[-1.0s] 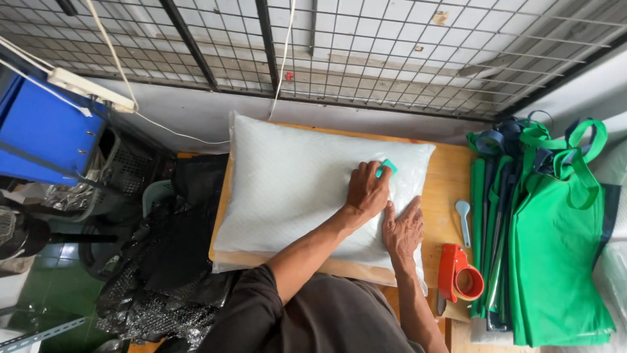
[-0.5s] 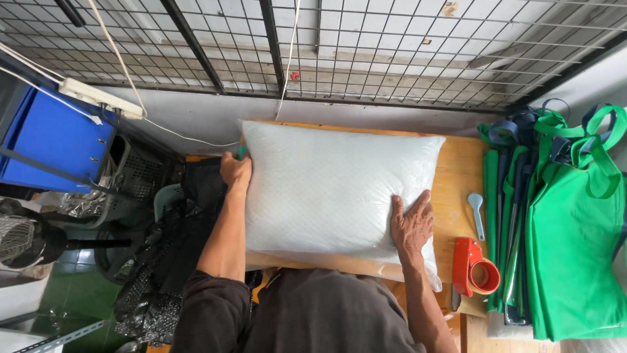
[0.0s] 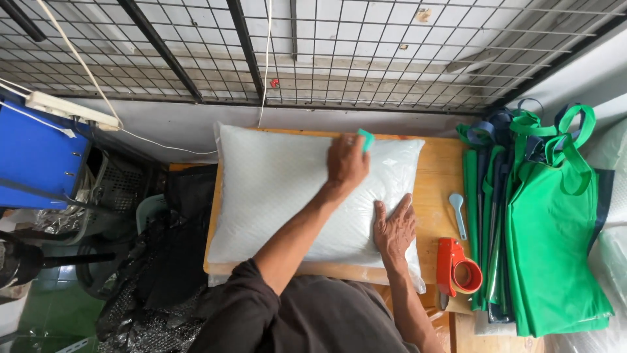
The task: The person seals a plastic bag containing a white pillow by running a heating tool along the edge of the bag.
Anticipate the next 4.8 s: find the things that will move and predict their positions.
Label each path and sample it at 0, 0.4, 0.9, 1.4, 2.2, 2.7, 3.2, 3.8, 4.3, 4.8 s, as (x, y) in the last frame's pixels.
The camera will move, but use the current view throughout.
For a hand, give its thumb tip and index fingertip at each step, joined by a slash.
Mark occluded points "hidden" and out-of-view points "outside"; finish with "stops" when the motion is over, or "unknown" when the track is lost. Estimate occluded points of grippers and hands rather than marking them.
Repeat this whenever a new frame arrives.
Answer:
small teal handheld tool: (363, 140) (248, 132) (334, 126) hidden hidden (220, 120) (316, 152) (219, 147) (213, 270) (240, 289)
left hand: (361, 155)/(357, 142) (253, 138)/(244, 133) (330, 132)/(324, 128) (238, 134)/(237, 131) (356, 140)/(352, 140) (228, 127)/(217, 123) (316, 165)/(313, 151) (222, 155)/(218, 145) (214, 281)/(215, 266) (245, 298)/(234, 279)
right hand: (379, 201)/(410, 196) (376, 201)/(407, 195) (376, 202)/(407, 196) (375, 206)/(406, 199) (377, 206)/(408, 201) (377, 206)/(408, 200) (377, 207)/(407, 200) (380, 211)/(411, 205) (376, 214)/(407, 205) (284, 268)/(283, 224)

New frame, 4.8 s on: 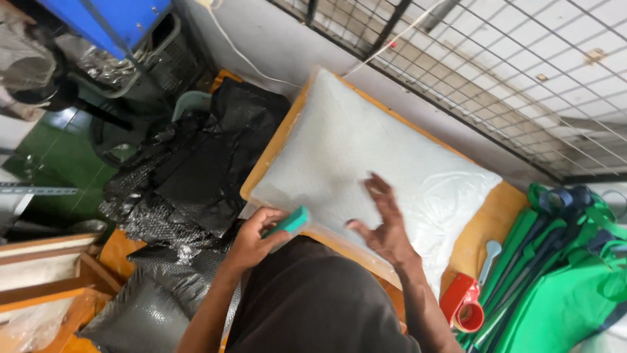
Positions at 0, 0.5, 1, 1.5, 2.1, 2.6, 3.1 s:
small teal handheld tool: (287, 223) (356, 146) (477, 124) hidden hidden (399, 115) (376, 194)
left hand: (290, 234)/(284, 211) (327, 177)/(314, 144) (345, 192)/(342, 146) (382, 206)/(384, 161) (385, 207)/(385, 160) (385, 199)/(384, 153) (377, 171)/(387, 150)
right hand: (349, 227)/(368, 187) (354, 165)/(355, 144) (468, 142)/(472, 135) (446, 155)/(452, 157) (386, 105)/(388, 110) (399, 132)/(399, 118) (371, 213)/(391, 198)

